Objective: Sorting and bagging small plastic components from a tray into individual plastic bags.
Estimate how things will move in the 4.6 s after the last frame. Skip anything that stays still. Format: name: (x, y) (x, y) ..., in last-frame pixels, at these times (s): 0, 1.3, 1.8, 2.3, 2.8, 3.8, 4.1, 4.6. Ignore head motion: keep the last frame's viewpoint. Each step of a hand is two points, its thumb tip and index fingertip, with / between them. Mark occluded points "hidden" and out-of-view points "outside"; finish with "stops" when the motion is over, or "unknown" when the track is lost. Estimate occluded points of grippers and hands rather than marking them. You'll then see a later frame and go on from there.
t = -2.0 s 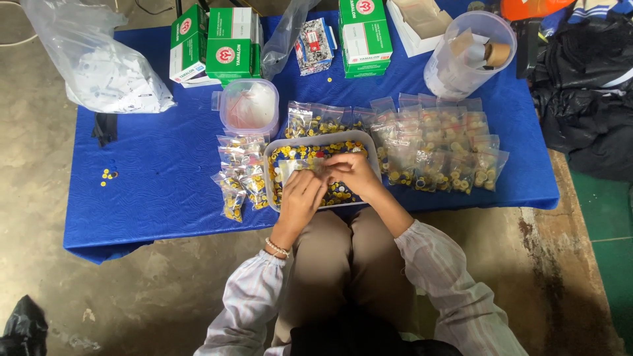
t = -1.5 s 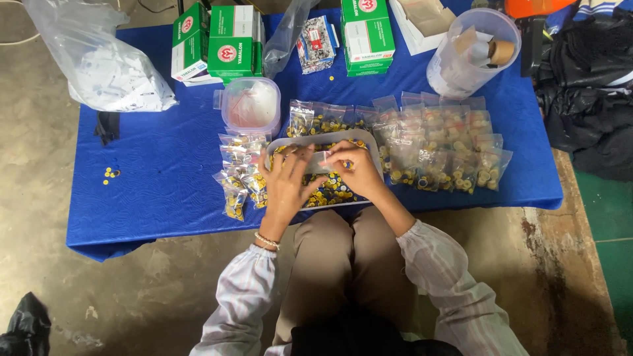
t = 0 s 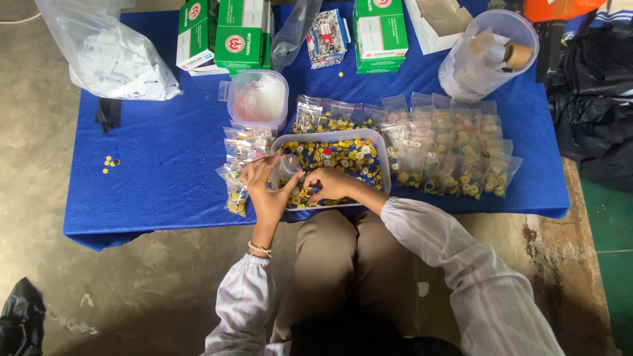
small clear zip bag: (287, 168) (322, 154) (305, 154) (318, 157) (321, 158) (299, 157) (302, 159) (318, 161)
left hand: (301, 172)/(281, 151) (335, 159)/(317, 141) (322, 158)/(302, 134) (328, 164)/(315, 145) (333, 161)/(321, 147) (314, 162)/(294, 142) (315, 163)/(298, 142) (327, 165)/(314, 149)
right hand: (307, 202)/(303, 188) (338, 138)/(330, 135) (346, 180)/(353, 168) (348, 178)/(343, 168) (329, 158)/(323, 143) (318, 185)/(332, 188) (322, 196)/(320, 184) (329, 156)/(324, 149)

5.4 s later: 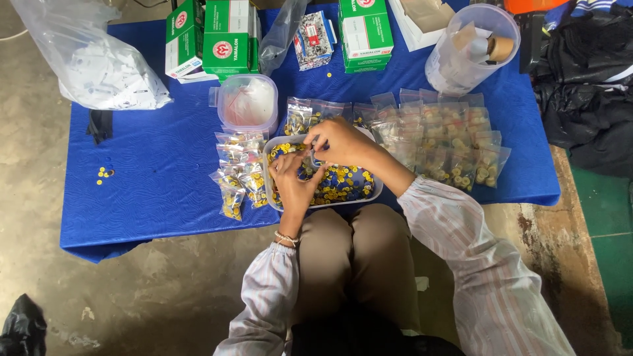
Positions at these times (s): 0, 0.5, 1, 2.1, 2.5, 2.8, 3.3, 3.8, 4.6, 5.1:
small clear zip bag: (312, 161) (290, 159) (286, 159) (311, 161) (312, 162) (312, 161) (268, 192) (189, 153) (213, 153) (213, 153)
left hand: (322, 163)/(307, 151) (304, 164)/(285, 151) (299, 163)/(280, 150) (326, 162)/(309, 150) (322, 162)/(306, 150) (325, 161)/(306, 151) (283, 194)/(271, 184) (195, 145)/(190, 139) (210, 114)/(200, 110) (236, 99)/(229, 95)
right hand: (318, 154)/(308, 149) (334, 164)/(333, 159) (305, 197)/(300, 184) (321, 153)/(314, 142) (319, 149)/(314, 148) (322, 148)/(316, 150) (283, 181)/(277, 180) (344, 154)/(340, 149) (365, 158)/(361, 157) (366, 161)/(362, 159)

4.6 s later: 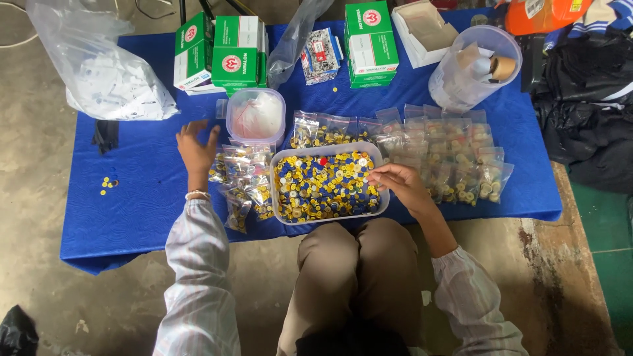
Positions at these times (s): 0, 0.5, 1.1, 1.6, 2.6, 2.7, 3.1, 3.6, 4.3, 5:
small clear zip bag: hidden hidden hidden (328, 174) (326, 183) (319, 177) (352, 159) (338, 171) (328, 172) (277, 167)
left hand: (217, 127)/(207, 123) (243, 113)/(237, 109) (248, 101)/(246, 100) (333, 184)/(329, 189) (327, 195)/(324, 203) (335, 191)/(329, 199) (308, 173)/(306, 158) (332, 186)/(327, 185) (333, 172)/(327, 161) (284, 164)/(273, 168)
right hand: (374, 175)/(369, 173) (375, 177)/(370, 175) (372, 177)/(368, 175) (327, 184)/(325, 173) (341, 184)/(336, 180) (342, 181)/(337, 180) (365, 161)/(359, 164) (357, 168)/(353, 173) (332, 176)/(331, 167) (305, 193)/(301, 186)

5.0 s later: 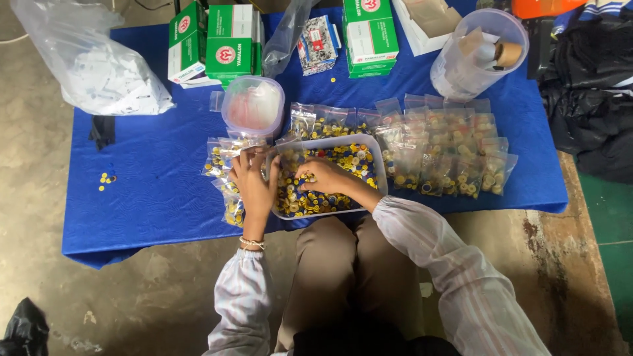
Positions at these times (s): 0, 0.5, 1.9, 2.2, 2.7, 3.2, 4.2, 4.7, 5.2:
small clear zip bag: (272, 160) (297, 159) (282, 168) (263, 169) (297, 170) (314, 168) (292, 163) (304, 167) (311, 169)
left hand: (279, 157)/(269, 161) (291, 161)/(296, 162) (296, 172)/(281, 161) (283, 173)/(259, 156) (311, 177)/(292, 158) (326, 169)/(312, 158) (310, 169)/(288, 151) (315, 172)/(299, 158) (324, 170)/(309, 161)
right hand: (302, 186)/(298, 179) (312, 156)/(309, 151) (309, 162)/(307, 158) (293, 210)/(286, 202) (329, 191)/(325, 185) (329, 165)/(325, 160) (333, 189)/(346, 192) (337, 187)/(332, 181) (317, 159)/(315, 147)

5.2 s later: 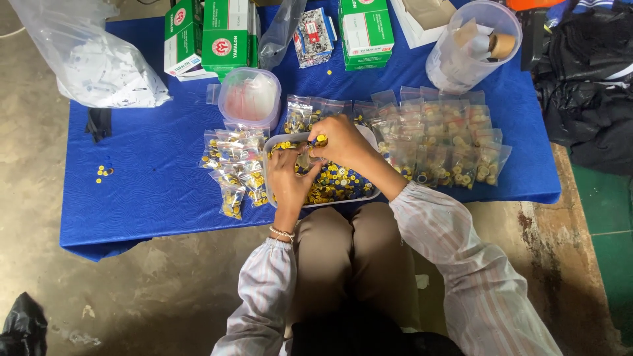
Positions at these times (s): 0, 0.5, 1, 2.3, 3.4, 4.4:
small clear zip bag: (306, 160) (284, 155) (279, 154) (306, 161) (295, 158) (309, 159)
left hand: (319, 161)/(304, 153) (303, 160)/(287, 154) (296, 162)/(278, 149) (319, 162)/(304, 154) (305, 165)/(285, 149) (318, 158)/(304, 152)
right hand: (312, 151)/(310, 139) (331, 149)/(326, 147) (297, 196)/(295, 187) (308, 153)/(301, 151) (318, 196)/(315, 184) (314, 149)/(305, 144)

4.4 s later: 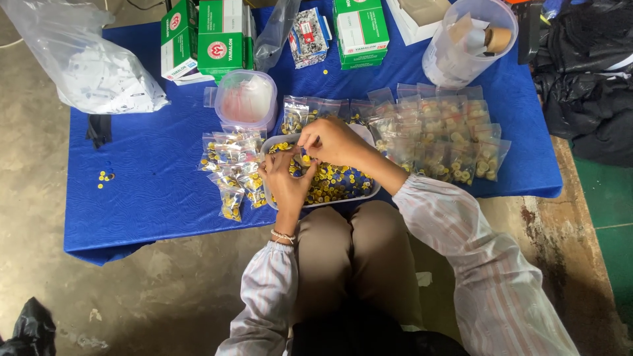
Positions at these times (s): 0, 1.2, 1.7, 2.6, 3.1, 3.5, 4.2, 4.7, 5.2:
small clear zip bag: (302, 160) (200, 157) (199, 169) (199, 169) (199, 169) (199, 169) (199, 169) (201, 164) (207, 168)
left hand: (314, 158)/(300, 153) (219, 153)/(200, 152) (237, 112)/(225, 110) (307, 158)/(308, 151) (307, 164)/(309, 166) (307, 173)/(304, 178) (255, 159)/(254, 161) (213, 169)/(169, 154) (195, 158)/(181, 149)
right hand: (309, 150)/(300, 145) (346, 153)/(340, 147) (350, 156)/(345, 148) (310, 167)/(309, 149) (313, 172)/(310, 161) (322, 164)/(316, 157) (323, 168)/(317, 163) stops

